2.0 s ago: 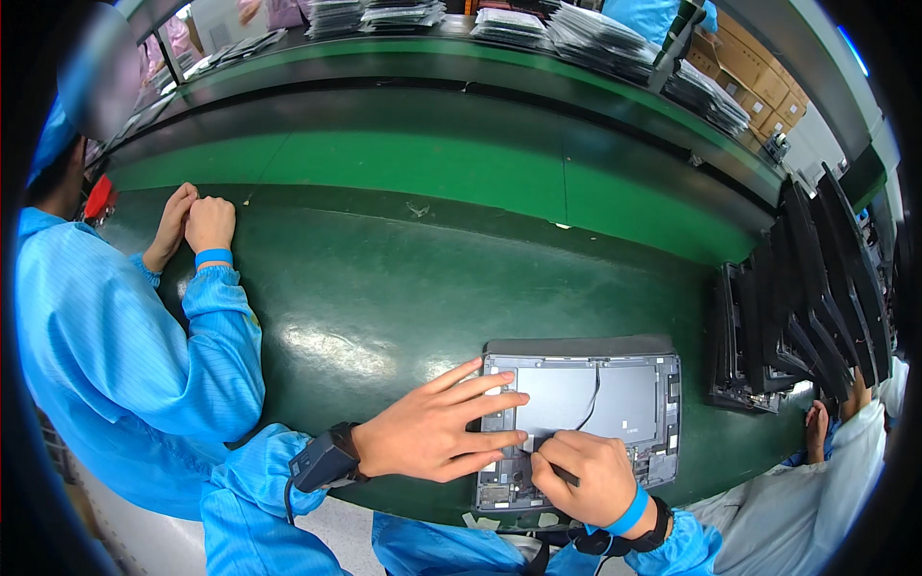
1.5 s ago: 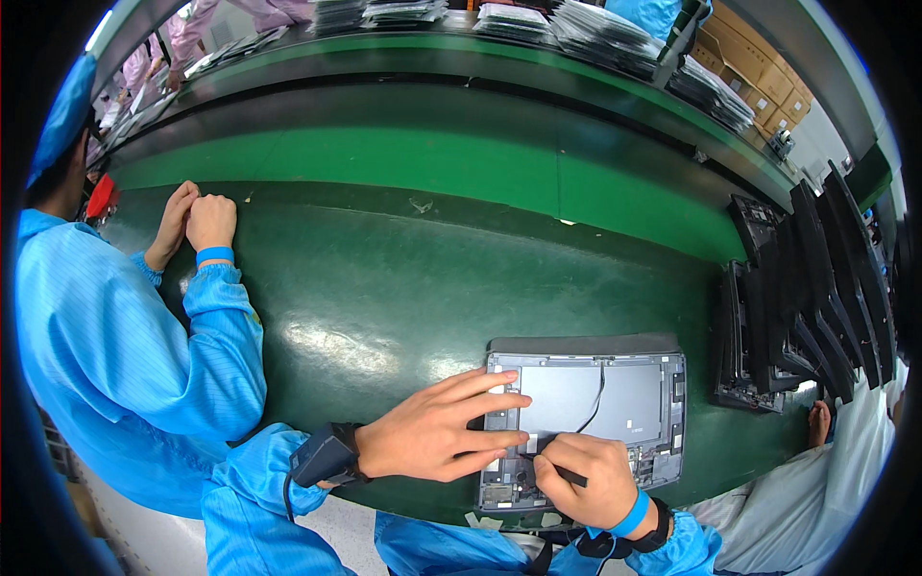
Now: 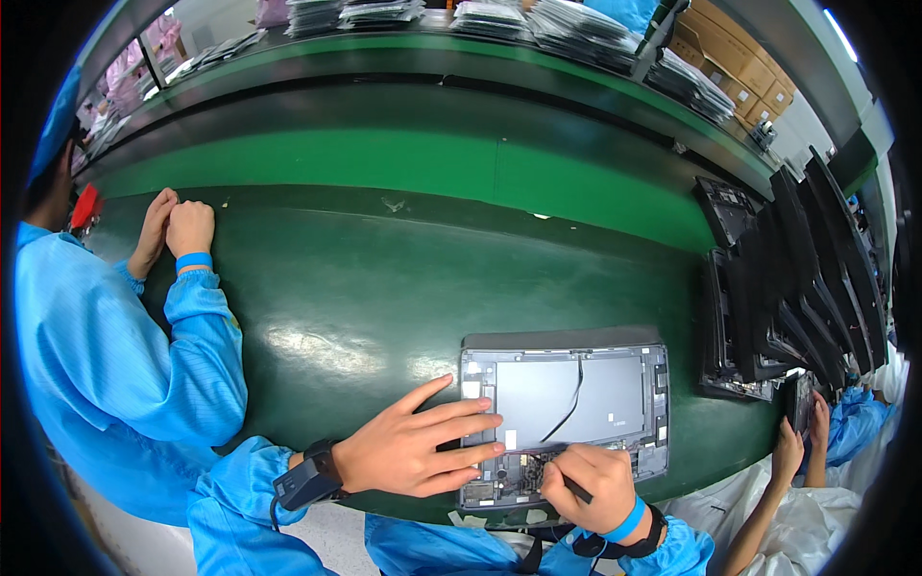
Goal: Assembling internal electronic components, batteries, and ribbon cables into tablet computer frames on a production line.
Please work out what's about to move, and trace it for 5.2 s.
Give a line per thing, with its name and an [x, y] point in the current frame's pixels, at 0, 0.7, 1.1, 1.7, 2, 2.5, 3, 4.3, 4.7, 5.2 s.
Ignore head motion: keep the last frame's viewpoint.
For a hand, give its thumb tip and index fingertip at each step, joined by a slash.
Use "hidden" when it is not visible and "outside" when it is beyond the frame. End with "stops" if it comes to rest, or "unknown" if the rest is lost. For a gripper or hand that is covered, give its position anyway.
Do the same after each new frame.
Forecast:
gray tablet frame with circuit board: [565, 422] [565, 422] [565, 422] [566, 395] [432, 199] [347, 128] stops
gray tablet frame with circuit board: [728, 210] [728, 210] [728, 210] [728, 210] [728, 210] [728, 210] [712, 219] [571, 395] stops
black tweezers: [571, 484] [570, 481] [620, 478] [655, 417] [653, 395] hidden hidden [655, 391] [628, 413] [586, 413]
left hand: [472, 475]/[502, 452] [469, 473]/[491, 452] [463, 475]/[487, 454] [477, 412]/[447, 346] [321, 199]/[316, 170] [488, 101]/[493, 76] [692, 199]/[662, 193] [592, 512]/[606, 486] [487, 427]/[499, 414] [490, 424]/[495, 405]
right hand: [542, 471]/[553, 473] [544, 469]/[563, 473] [589, 450]/[589, 449] [680, 411]/[638, 379] [652, 386]/[603, 360] [669, 443]/[641, 436] [686, 438]/[645, 438] [653, 393]/[654, 378] [609, 414]/[612, 399] [569, 419]/[561, 405]

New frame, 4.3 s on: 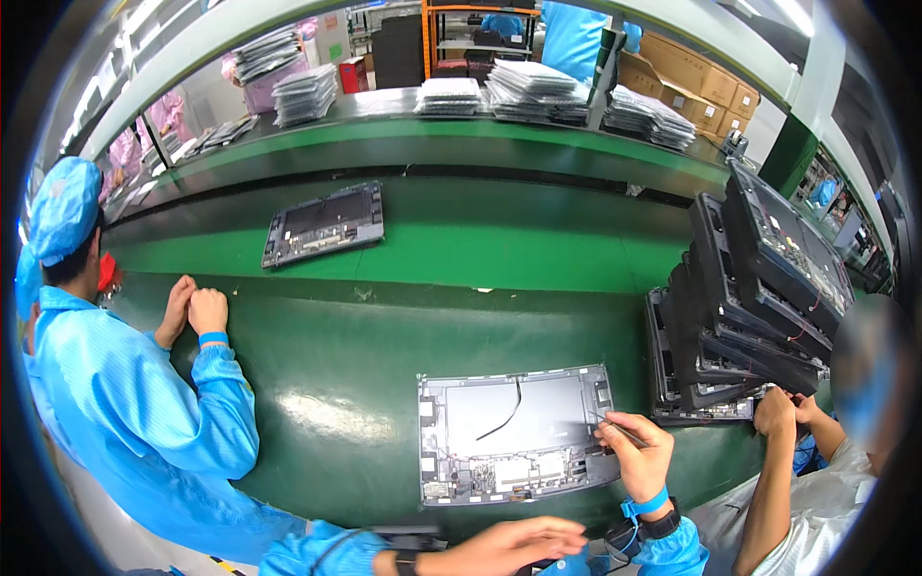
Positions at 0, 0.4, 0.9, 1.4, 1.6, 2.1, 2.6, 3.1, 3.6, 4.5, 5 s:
black tweezers: [605, 428] [572, 449] [535, 452] [531, 451] [525, 451] [519, 463] [529, 443] [514, 474] [512, 470] [523, 445] [518, 447]
left hand: [535, 535]/[550, 513] [446, 465]/[454, 454] [449, 463]/[451, 447] [450, 466]/[449, 452] [476, 439]/[472, 426] [456, 474]/[457, 451] [469, 468]/[465, 457] [474, 467]/[470, 455] [465, 472]/[470, 463] [439, 475]/[461, 461] [420, 477]/[439, 467]
right hand: [603, 430]/[603, 416] [554, 451]/[556, 438] [518, 457]/[513, 446] [515, 455]/[509, 445] [509, 455]/[504, 444] [497, 465]/[494, 455] [514, 444]/[512, 434] [495, 472]/[492, 462] [498, 469]/[498, 462] [505, 453]/[503, 454] [501, 455]/[502, 454]

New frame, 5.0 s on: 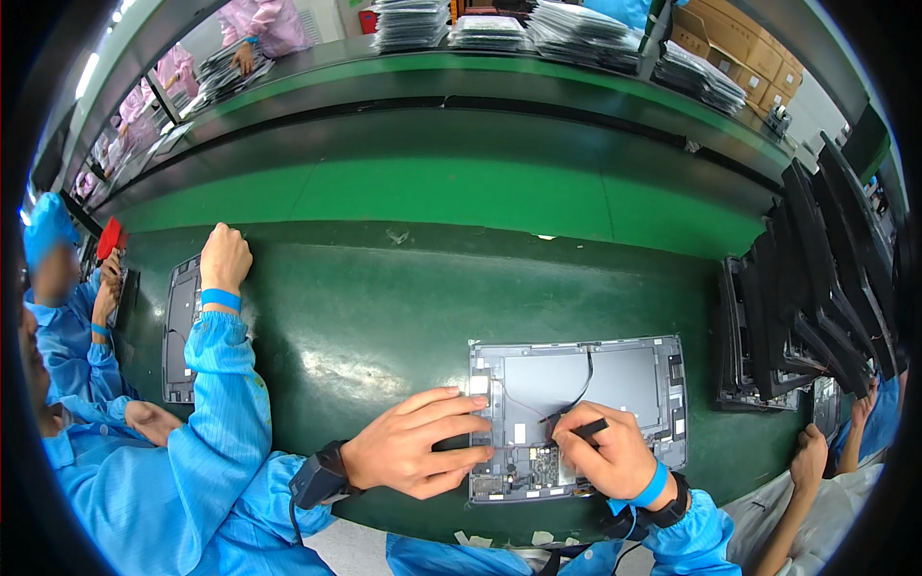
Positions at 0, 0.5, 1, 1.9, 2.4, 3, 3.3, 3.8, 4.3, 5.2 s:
black tweezers: [581, 431] [581, 431] [582, 432] [580, 432] [551, 394] [535, 367] stops
left hand: [463, 464]/[486, 453] [469, 455]/[485, 448] [461, 461]/[489, 453] [465, 457]/[488, 451] [467, 401]/[487, 381] [464, 403]/[490, 385] [464, 396]/[493, 381] [462, 386]/[494, 378] stops
right hand: [562, 440]/[561, 438] [560, 443]/[559, 438] [561, 443]/[559, 438] [562, 445]/[558, 439] [525, 401]/[524, 391] [515, 376]/[513, 368] [519, 375]/[514, 368] [518, 376]/[512, 368] [515, 381]/[509, 371] [525, 382]/[518, 371]

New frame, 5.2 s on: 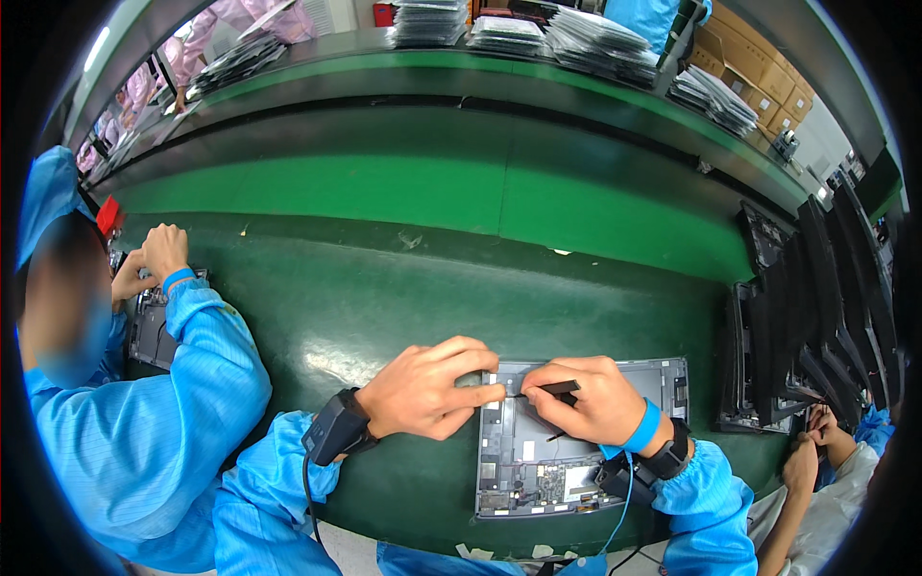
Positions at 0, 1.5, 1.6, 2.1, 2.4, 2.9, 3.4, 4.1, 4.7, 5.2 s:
black tweezers: [549, 389] [545, 462] [544, 459] [554, 478] [574, 466] [558, 477] [557, 474] [528, 510] [598, 491] [583, 495]
left hand: [461, 396]/[500, 395] [493, 422]/[515, 385] [493, 422]/[515, 386] [499, 434]/[526, 407] [495, 462]/[522, 436] [495, 466]/[517, 444] [493, 462]/[521, 445] [494, 455]/[521, 441] [488, 479]/[517, 462] [485, 479]/[510, 461]
right hand: [534, 398]/[527, 387] [526, 440]/[543, 446] [526, 438]/[543, 444] [530, 470]/[541, 472] [546, 454]/[556, 461] [533, 471]/[538, 472] [530, 468]/[544, 468] [512, 485]/[535, 491] [571, 480]/[581, 484] [559, 479]/[574, 484]

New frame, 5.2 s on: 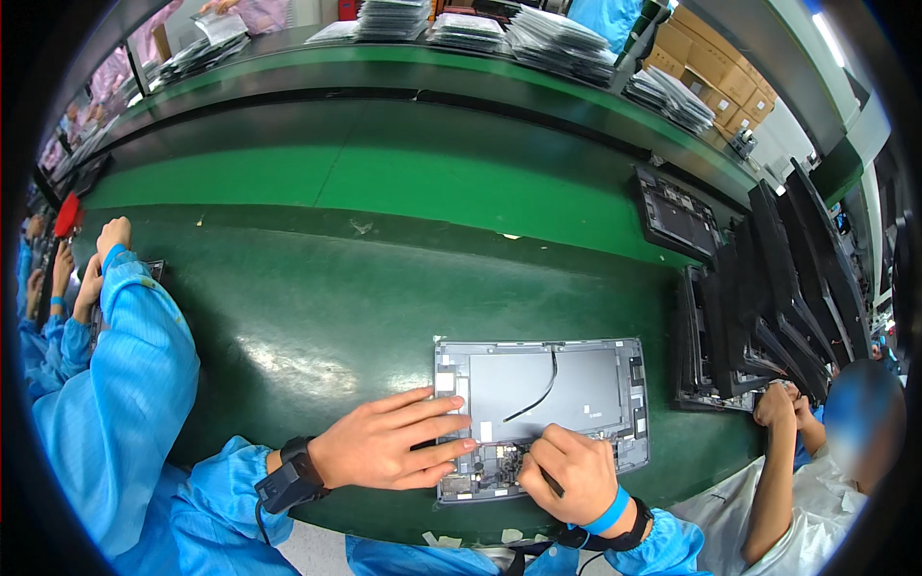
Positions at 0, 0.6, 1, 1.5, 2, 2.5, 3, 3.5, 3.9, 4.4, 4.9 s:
gray tablet frame with circuit board: [542, 418] [542, 418] [528, 406] [374, 168] [330, 144] stops
gray tablet frame with circuit board: [677, 213] [677, 213] [677, 213] [677, 213] [677, 213] [656, 213] [524, 255] [552, 408] stops
black tweezers: [547, 477] [567, 467] [650, 434] [636, 414] [629, 411] [623, 409] [616, 406] [681, 419] [594, 418] [557, 428] [550, 441]
left hand: [446, 465]/[470, 445] [442, 456]/[462, 443] [457, 455]/[433, 385] [291, 174]/[286, 152] [582, 152]/[569, 129] [629, 185]/[593, 187] [459, 309]/[450, 282] [588, 507]/[596, 487] [486, 436]/[487, 419] [493, 441]/[493, 427] [481, 442]/[496, 426]
right hand: [521, 461]/[537, 466] [540, 452]/[552, 457] [642, 408]/[628, 369] [641, 396]/[605, 383] [644, 413]/[607, 411] [644, 411]/[607, 413] [625, 403]/[615, 386] [683, 389]/[679, 356] [573, 422]/[571, 409] [532, 434]/[530, 420] [525, 444]/[525, 431]

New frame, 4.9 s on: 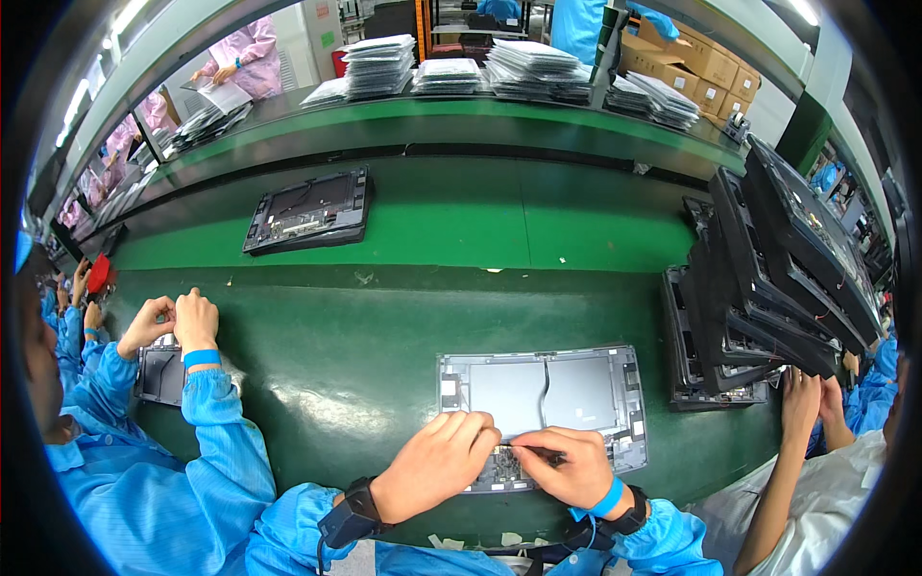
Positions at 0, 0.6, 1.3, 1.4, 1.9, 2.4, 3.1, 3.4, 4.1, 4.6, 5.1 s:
black tweezers: [539, 451] [543, 453] [543, 440] [547, 448] [534, 460] [542, 432] [545, 440] [539, 436] [502, 378] stops
left hand: [477, 454]/[489, 439] [469, 424]/[480, 410] [485, 439]/[490, 424] [490, 450]/[486, 438] [490, 454]/[489, 443] [489, 441]/[500, 423] [446, 457]/[461, 447] [442, 453]/[458, 444] [453, 404]/[462, 388] [446, 395]/[460, 387] [444, 398]/[460, 384]
right hand: [515, 454]/[514, 443] [522, 448]/[520, 438] [523, 441]/[522, 430] [525, 446]/[524, 434] [519, 456]/[516, 448] [524, 441]/[522, 440] [524, 447]/[522, 442] [522, 444]/[519, 440] [483, 384]/[483, 377] [478, 377]/[477, 373] [476, 383]/[474, 375]

